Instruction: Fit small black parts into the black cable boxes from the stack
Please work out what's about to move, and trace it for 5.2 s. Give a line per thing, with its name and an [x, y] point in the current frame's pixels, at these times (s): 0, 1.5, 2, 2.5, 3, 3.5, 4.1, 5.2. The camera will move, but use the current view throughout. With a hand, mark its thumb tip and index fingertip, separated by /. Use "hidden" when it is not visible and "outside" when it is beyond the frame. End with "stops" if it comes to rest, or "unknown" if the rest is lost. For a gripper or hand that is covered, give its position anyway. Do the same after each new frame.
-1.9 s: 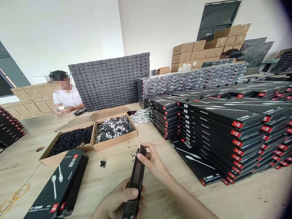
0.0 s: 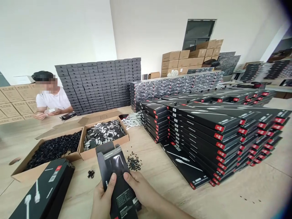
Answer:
black cable box: [118, 186] [119, 200] [124, 201] [124, 201] [129, 200] [131, 205] [132, 212] [128, 214]
right hand: [124, 172]/[117, 184] [131, 166]/[129, 171] [132, 160]/[134, 167] [128, 164]/[129, 157] [127, 164]/[128, 172] [131, 167]/[124, 161] [129, 168]/[125, 170] [125, 175]/[123, 173]

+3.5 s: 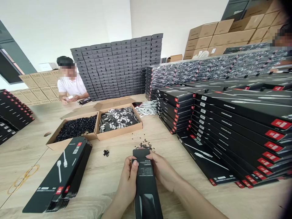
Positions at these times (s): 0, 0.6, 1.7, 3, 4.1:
black cable box: [146, 187] [147, 194] [143, 195] [131, 184] [126, 192]
left hand: [135, 160]/[138, 161] [139, 163]/[137, 160] [134, 158]/[134, 157] [117, 157]/[129, 164] [130, 166]/[146, 176]
right hand: [146, 154]/[139, 148] [146, 155]/[140, 156] [140, 161]/[138, 159] [148, 171]/[144, 152] [145, 154]/[143, 155]

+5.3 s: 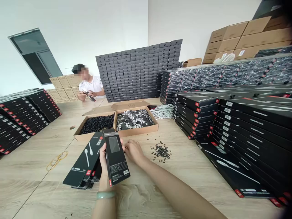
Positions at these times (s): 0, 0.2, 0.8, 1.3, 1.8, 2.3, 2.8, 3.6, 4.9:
black cable box: [115, 158] [122, 161] [147, 179] [149, 180] [150, 180] [153, 181] [156, 175] [158, 178] [233, 168]
black cable box: [84, 159] [84, 159] [84, 159] [84, 159] [84, 159] [84, 159] [84, 159] [84, 159] [112, 147]
left hand: [108, 142]/[119, 136] [116, 144]/[128, 141] [152, 163]/[153, 151] [154, 167]/[156, 153] [155, 169]/[157, 153] [162, 173]/[160, 155] [163, 179]/[160, 155] [151, 156]/[142, 142] [118, 139]/[108, 134]

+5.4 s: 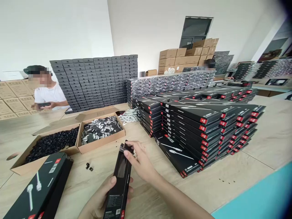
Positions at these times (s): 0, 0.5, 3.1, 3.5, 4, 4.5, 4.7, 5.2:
black cable box: [120, 184] [115, 182] [125, 193] [123, 184] [124, 185] [125, 185] [126, 187] [126, 189]
left hand: [116, 173]/[128, 173] [111, 178]/[122, 169] [121, 167]/[129, 168] [120, 165]/[120, 153] [117, 164]/[112, 155] [116, 165]/[118, 161] [116, 165]/[120, 164] [120, 165]/[121, 162]

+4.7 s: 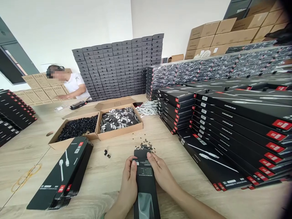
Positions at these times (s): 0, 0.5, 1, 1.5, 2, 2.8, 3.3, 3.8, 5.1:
black cable box: [145, 186] [147, 190] [148, 194] [148, 196] [144, 190] [143, 171] [140, 190] [141, 191] [130, 190]
left hand: [135, 160]/[138, 159] [139, 162]/[140, 158] [141, 164]/[141, 163] [141, 165]/[141, 163] [133, 158]/[135, 155] [124, 154]/[126, 152] [134, 178]/[148, 171] [140, 173]/[148, 168] [131, 165]/[141, 163]
right hand: [147, 152]/[145, 162] [150, 148]/[142, 154] [148, 161]/[142, 164] [147, 162]/[144, 166] [141, 163]/[144, 157] [153, 168]/[147, 157] [148, 170]/[142, 151] [149, 155]/[145, 152] [137, 150]/[137, 152]

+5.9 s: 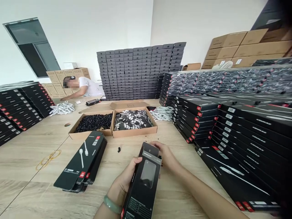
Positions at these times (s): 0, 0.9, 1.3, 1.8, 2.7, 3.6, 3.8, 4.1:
black cable box: [143, 184] [156, 188] [153, 187] [152, 187] [160, 181] [255, 180] stops
black cable box: [81, 159] [81, 159] [81, 159] [81, 159] [81, 159] [125, 160] [136, 161] [155, 182]
left hand: [143, 156]/[157, 165] [160, 170]/[163, 160] [156, 166]/[158, 156] [156, 166]/[158, 157] [145, 157]/[138, 146] unknown
right hand: [154, 145]/[153, 146] [162, 158]/[169, 158] [162, 156]/[161, 158] [162, 155]/[159, 159] [172, 180]/[154, 169] [201, 173]/[197, 160] [175, 164]/[171, 148] [169, 152]/[169, 154]

